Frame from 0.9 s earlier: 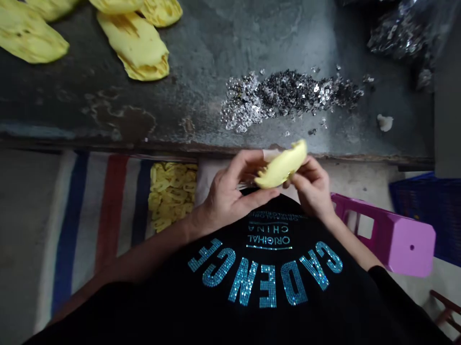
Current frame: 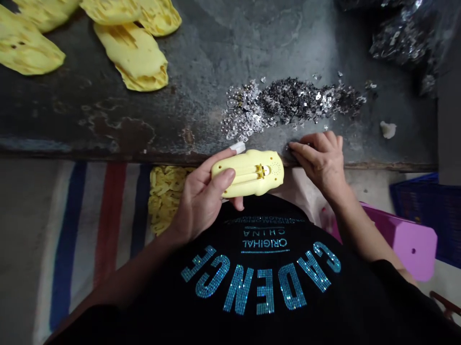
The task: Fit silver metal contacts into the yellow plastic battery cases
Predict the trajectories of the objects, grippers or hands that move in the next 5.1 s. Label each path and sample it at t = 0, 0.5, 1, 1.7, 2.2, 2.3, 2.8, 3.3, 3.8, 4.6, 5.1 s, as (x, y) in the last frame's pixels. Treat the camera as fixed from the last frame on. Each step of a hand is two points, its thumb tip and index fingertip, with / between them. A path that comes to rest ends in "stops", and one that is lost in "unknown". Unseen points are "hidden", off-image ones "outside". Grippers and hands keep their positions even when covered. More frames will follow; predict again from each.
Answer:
yellow plastic battery case: (247, 173) (245, 173) (252, 175) (258, 188) (259, 188) (259, 187) (255, 183) (257, 186) (265, 186) (277, 188) (288, 198)
small silver metal contact: (288, 147) (288, 157) (294, 164) (275, 180) (273, 179) (272, 178) (272, 174) hidden hidden hidden hidden
left hand: (237, 169)/(240, 151) (236, 170)/(237, 154) (239, 168)/(244, 156) (251, 192)/(258, 161) (263, 194)/(264, 163) (264, 193)/(264, 162) (251, 183)/(256, 158) (255, 191)/(259, 161) (266, 211)/(265, 167) (280, 215)/(281, 169) (297, 237)/(304, 188)
right hand: (295, 149)/(288, 146) (290, 153)/(290, 156) (295, 166)/(295, 166) (274, 186)/(281, 180) (272, 180)/(276, 180) (272, 179)/(275, 179) (283, 180)/(271, 178) (285, 187)/(267, 184) (277, 182)/(278, 159) (286, 188)/(282, 159) (288, 190)/(283, 164)

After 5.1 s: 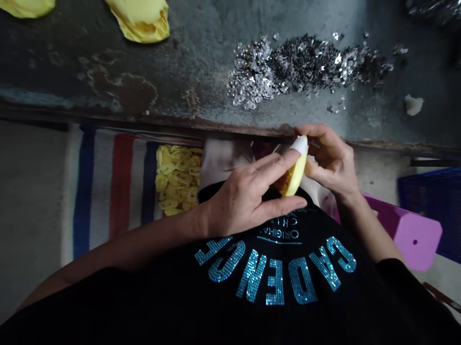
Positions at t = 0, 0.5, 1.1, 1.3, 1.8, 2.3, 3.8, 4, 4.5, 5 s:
yellow plastic battery case: (296, 169) (288, 162) (301, 177) (309, 181) (290, 161) (233, 148) (257, 148) (257, 150) (253, 148) (279, 148)
left hand: (304, 206)/(315, 155) (292, 189)/(296, 139) (301, 223)/(322, 158) (303, 232)/(320, 157) (285, 201)/(292, 146) (217, 154)/(223, 125) (254, 156)/(259, 121) (255, 159)/(259, 122) (255, 154)/(257, 123) (284, 185)/(289, 135)
right hand: (296, 161)/(293, 134) (295, 164)/(291, 135) (307, 163)/(303, 137) (308, 175)/(324, 138) (295, 157)/(298, 128) (300, 120)/(297, 112) (281, 154)/(277, 151) (285, 153)/(275, 154) (288, 157)/(270, 157) (283, 153)/(288, 112)

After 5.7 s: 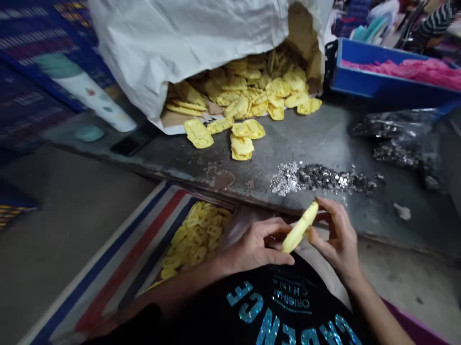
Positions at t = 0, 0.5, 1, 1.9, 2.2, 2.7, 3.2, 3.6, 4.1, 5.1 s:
yellow plastic battery case: (243, 129) (242, 131) (225, 198) (294, 234) (299, 230) (302, 229) (303, 226) (303, 223) (297, 227) (293, 226)
small silver metal contact: hidden hidden hidden hidden hidden (345, 212) (345, 209) (323, 221) (318, 221) (319, 223)
right hand: (305, 225)/(311, 201) (255, 138)/(247, 133) (244, 191)/(242, 196) (346, 215)/(343, 218) (357, 221)/(353, 223) (348, 215)/(345, 215) (350, 213)/(346, 211) (327, 227)/(323, 226) (322, 230)/(315, 228) (322, 229)/(309, 219)

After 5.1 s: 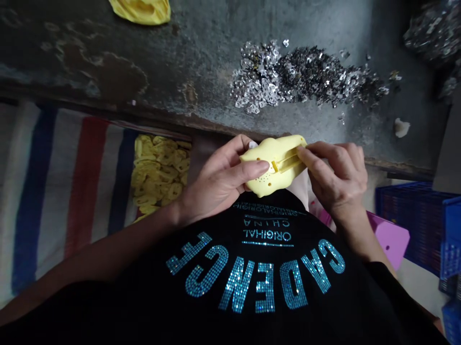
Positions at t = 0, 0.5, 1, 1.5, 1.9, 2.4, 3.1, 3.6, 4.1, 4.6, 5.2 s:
yellow plastic battery case: (274, 165) (282, 165) (307, 190) (309, 197) (263, 146) (252, 149) (244, 147) (242, 150) (245, 151) (257, 153) (261, 164)
small silver metal contact: hidden hidden hidden hidden hidden hidden hidden (304, 126) (295, 131) (292, 150) (280, 161)
left hand: (277, 163)/(255, 155) (288, 189)/(264, 163) (300, 245)/(308, 171) (292, 261)/(328, 179) (264, 160)/(254, 149) (245, 178)/(233, 123) (238, 143)/(237, 121) (235, 148)/(236, 123) (241, 148)/(239, 125) (248, 140)/(255, 125) (258, 149)/(265, 129)
right hand: (310, 159)/(295, 148) (307, 155)/(304, 138) (316, 169)/(322, 153) (320, 179)/(335, 157) (290, 179)/(300, 153) (275, 161)/(275, 151) (313, 122)/(310, 123) (311, 128)/(304, 129) (298, 129)/(296, 131) (293, 154)/(289, 152) (286, 169)/(277, 168)

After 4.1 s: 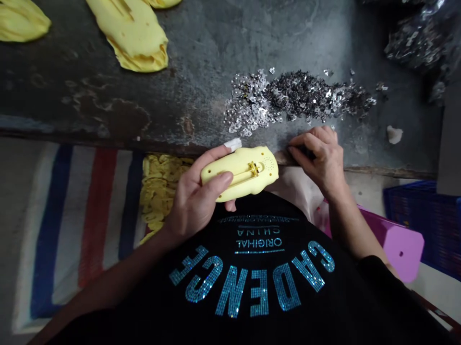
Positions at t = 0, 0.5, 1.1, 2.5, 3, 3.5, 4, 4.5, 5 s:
yellow plastic battery case: (240, 173) (251, 176) (254, 186) (287, 187) (292, 181) (235, 172) (241, 170) (221, 171) (243, 181)
small silver metal contact: (289, 147) (284, 171) (272, 182) hidden hidden hidden hidden hidden hidden
small silver metal contact: hidden hidden hidden hidden hidden (277, 124) (289, 143) (270, 157) (281, 179)
left hand: (236, 172)/(234, 149) (240, 167)/(248, 148) (248, 176)/(257, 152) (283, 226)/(287, 157) (283, 221)/(278, 186) (216, 173)/(220, 153) (224, 170)/(225, 152) (199, 173)/(205, 153) (230, 186)/(232, 157)
right hand: (291, 145)/(289, 146) (286, 173)/(281, 173) (279, 189)/(270, 189) (294, 175)/(309, 147) (295, 183)/(311, 150) (282, 128)/(280, 126) (292, 143)/(290, 143) (273, 155)/(274, 157) (279, 177)/(287, 183)

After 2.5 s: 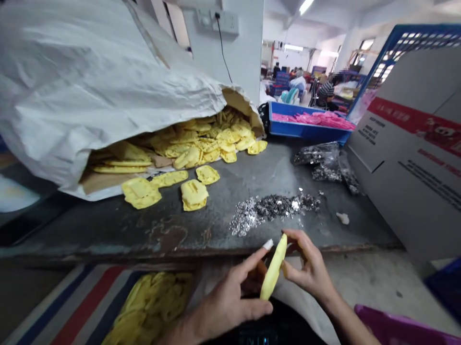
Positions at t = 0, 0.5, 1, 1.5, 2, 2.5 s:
yellow plastic battery case: (274, 267) (275, 259) (237, 260) (241, 258) (227, 260) (242, 265)
small silver metal contact: hidden hidden (266, 220) (276, 232) (264, 246) (264, 257)
left hand: (275, 310)/(273, 243) (270, 296)/(266, 265) (225, 260)/(228, 247) (230, 258)/(231, 246) (214, 262)/(219, 248) (233, 268)/(236, 248)
right hand: (280, 257)/(282, 233) (280, 263)/(283, 234) (270, 222)/(269, 221) (277, 232)/(277, 232) (266, 244)/(267, 246) (264, 255)/(269, 258)

